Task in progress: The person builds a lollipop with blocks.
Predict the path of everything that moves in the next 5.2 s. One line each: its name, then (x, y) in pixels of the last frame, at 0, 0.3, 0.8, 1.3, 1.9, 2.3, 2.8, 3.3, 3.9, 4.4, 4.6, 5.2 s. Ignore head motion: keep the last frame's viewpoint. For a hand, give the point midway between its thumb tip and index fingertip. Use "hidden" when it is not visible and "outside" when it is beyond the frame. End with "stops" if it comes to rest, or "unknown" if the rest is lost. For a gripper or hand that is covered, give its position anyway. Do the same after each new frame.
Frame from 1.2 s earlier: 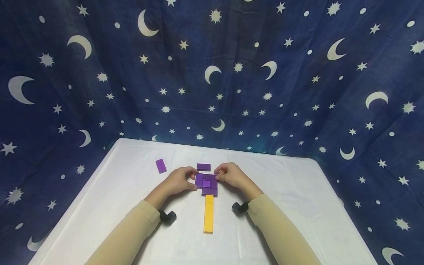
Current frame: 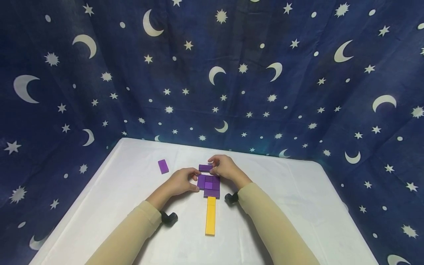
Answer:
dark purple rectangular block: (206, 168) (208, 167) (209, 167) (208, 168) (211, 167) (218, 167) (225, 172) (225, 179) (224, 183) stops
right hand: (210, 168) (211, 167) (211, 167) (210, 168) (214, 168) (221, 169) (228, 174) (228, 181) (226, 185) stops

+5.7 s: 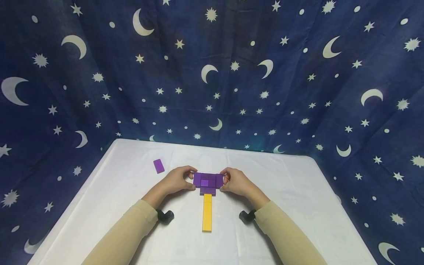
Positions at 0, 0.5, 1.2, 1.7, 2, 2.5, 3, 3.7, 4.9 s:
bright purple rectangular block: (159, 166) (159, 166) (159, 166) (159, 166) (159, 166) (159, 166) (159, 166) (162, 166) (195, 162)
left hand: (197, 181) (198, 181) (197, 179) (185, 171) (172, 166) (158, 166) (158, 166) (160, 168) (194, 163)

